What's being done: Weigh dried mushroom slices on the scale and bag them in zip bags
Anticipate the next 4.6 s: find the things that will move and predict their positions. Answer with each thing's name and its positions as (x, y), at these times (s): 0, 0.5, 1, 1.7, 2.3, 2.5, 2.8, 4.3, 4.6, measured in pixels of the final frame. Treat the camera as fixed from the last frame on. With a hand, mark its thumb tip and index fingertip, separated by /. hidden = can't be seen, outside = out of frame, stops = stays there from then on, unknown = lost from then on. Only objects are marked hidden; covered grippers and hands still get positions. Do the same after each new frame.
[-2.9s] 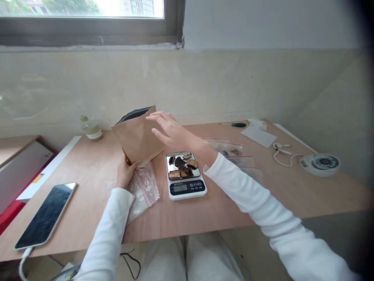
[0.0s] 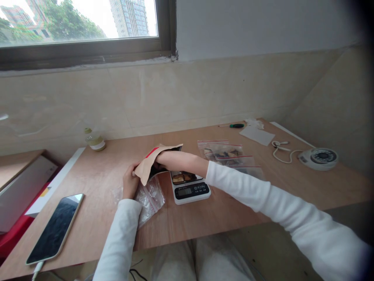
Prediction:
brown kraft paper pouch: (153, 160) (140, 143) (141, 143) (141, 143) (141, 143) (141, 143) (141, 143) (149, 163) (152, 162)
left hand: (142, 172)/(143, 164) (143, 168)/(136, 164) (133, 171)/(125, 167) (121, 170)/(117, 172) (147, 193)/(143, 193) (139, 177)/(123, 171) (144, 168)/(133, 162) (139, 174)/(137, 167) (137, 175)/(137, 167)
right hand: (159, 164)/(155, 169) (206, 174)/(206, 177) (217, 178)/(209, 175) (227, 198)/(221, 199) (208, 184)/(201, 176) (201, 176)/(199, 173) (200, 175)/(199, 174) unknown

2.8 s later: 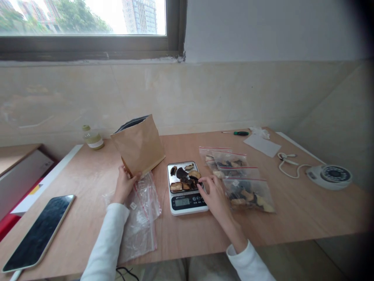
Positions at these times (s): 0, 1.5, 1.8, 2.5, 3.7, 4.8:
brown kraft paper pouch: (140, 145) (147, 167) (150, 166) (145, 166) (148, 157) (139, 148)
left hand: (141, 172)/(130, 164) (135, 178)/(134, 170) (134, 178)/(135, 170) (134, 178)/(134, 170) (136, 177)/(134, 172) (120, 179)/(118, 174)

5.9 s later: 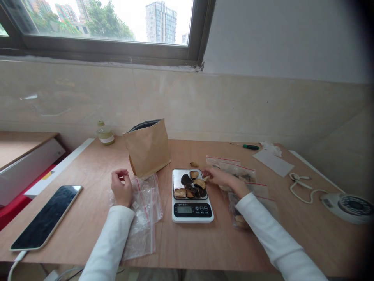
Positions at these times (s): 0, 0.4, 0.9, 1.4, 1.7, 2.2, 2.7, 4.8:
brown kraft paper pouch: (148, 148) (148, 148) (148, 148) (148, 148) (148, 148) (148, 148) (156, 158) (155, 171)
small tan mushroom slice: (207, 178) (192, 163) (180, 174) stops
left hand: (126, 176)/(125, 172) (125, 176)/(124, 172) (123, 177)/(122, 173) (124, 177)/(123, 172) (121, 176)/(122, 173) (135, 176)/(133, 169) (145, 175)/(141, 169) (143, 178)/(141, 169)
right hand: (208, 181)/(201, 179) (191, 165)/(190, 164) (188, 165)/(185, 167) (220, 218)/(208, 224) (203, 245)/(193, 256) (199, 243)/(192, 254) (192, 177)/(179, 169) unknown

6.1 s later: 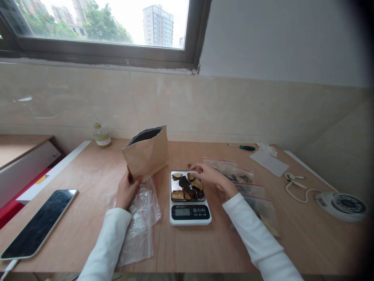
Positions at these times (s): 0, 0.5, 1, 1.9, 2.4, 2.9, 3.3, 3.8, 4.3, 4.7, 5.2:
tan oval mushroom slice: (197, 184) (204, 174) hidden hidden hidden (206, 180) (206, 180) (205, 179) (204, 173) (177, 180) (175, 184)
black mushroom slice: hidden hidden hidden hidden (195, 185) (213, 197) stops
left hand: (142, 177)/(137, 171) (141, 177)/(137, 171) (142, 178)/(137, 171) (142, 177)/(137, 170) (142, 178)/(137, 170) (142, 177)/(137, 171) (142, 177)/(137, 171) (142, 177)/(137, 171) (141, 178)/(137, 171) (141, 178)/(137, 171) (132, 181)/(131, 172)
right hand: (190, 175)/(190, 172) (204, 172)/(207, 174) (196, 167)/(193, 164) (190, 192)/(191, 188) (191, 189)/(192, 188) (217, 199)/(213, 198) (208, 191)/(206, 195) (207, 176)/(200, 176) (207, 175)/(201, 176) (176, 181)/(173, 181) (202, 192)/(196, 189)

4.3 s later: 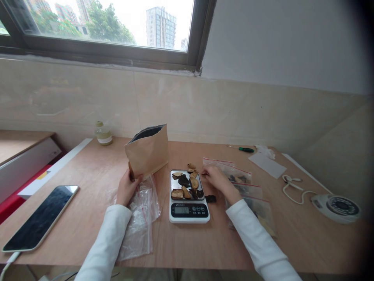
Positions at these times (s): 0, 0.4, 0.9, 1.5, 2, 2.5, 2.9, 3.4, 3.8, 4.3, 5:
empty clear zip bag with red seal: (137, 237) (137, 237) (137, 237) (137, 237) (137, 237) (137, 237) (144, 244) (145, 245) (145, 245) (145, 245) (147, 248)
brown mushroom slice with dark edge: (191, 165) (191, 165) (191, 165) (191, 165) (191, 165) (191, 165) (191, 165) (191, 165) (191, 164) (186, 172) (188, 172)
tan oval mushroom slice: (204, 173) (177, 179) (176, 183) stops
small dark mushroom piece: (200, 194) (200, 194) (200, 194) (200, 194) (200, 194) (200, 193) (201, 192) (207, 186) (211, 181) stops
left hand: (142, 175)/(138, 169) (141, 176)/(138, 169) (132, 179)/(132, 169) (136, 191)/(134, 199) (129, 199)/(129, 210) (131, 187)/(131, 198) (154, 221)/(159, 216) (155, 227)/(160, 214) (155, 227)/(160, 216) (156, 226)/(161, 216) (154, 221)/(157, 219)
right hand: (206, 175)/(201, 175) (176, 179)/(173, 180) (202, 190)/(196, 188) (213, 234)/(203, 232) (180, 242)/(168, 241) (203, 193)/(199, 190) (203, 192)/(202, 192) (203, 170)/(199, 167) (193, 167)/(189, 166) (185, 171)/(183, 169) (177, 233)/(178, 210)

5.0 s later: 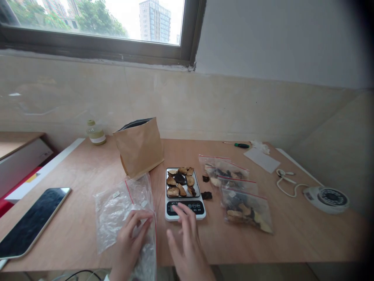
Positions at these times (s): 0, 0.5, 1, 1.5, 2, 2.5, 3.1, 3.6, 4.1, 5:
empty clear zip bag with red seal: (141, 248) (155, 211) (143, 203) (152, 202) (141, 202) (148, 204) (151, 203) (148, 200) (152, 200) (153, 199)
small dark mushroom piece: (206, 179) (206, 179) (206, 179) (206, 179) (206, 179) (191, 182) (190, 191) (190, 191) (190, 192) (164, 186)
left hand: (149, 220)/(152, 219) (137, 209)/(137, 204) (150, 219)/(148, 202) (132, 215)/(131, 217) (128, 198)/(122, 203) (134, 204)/(129, 204) (136, 202)/(130, 202) (132, 195)/(126, 197) (141, 197)/(137, 197) (145, 197)/(143, 195)
right hand: (172, 232)/(173, 209) (172, 211)/(169, 209) (156, 215)/(146, 205) (183, 202)/(172, 206) (209, 182)/(205, 178) (195, 179)/(191, 176) (214, 213)/(207, 211) (228, 214)/(222, 204) (191, 196)/(186, 189) (168, 190)/(160, 183)

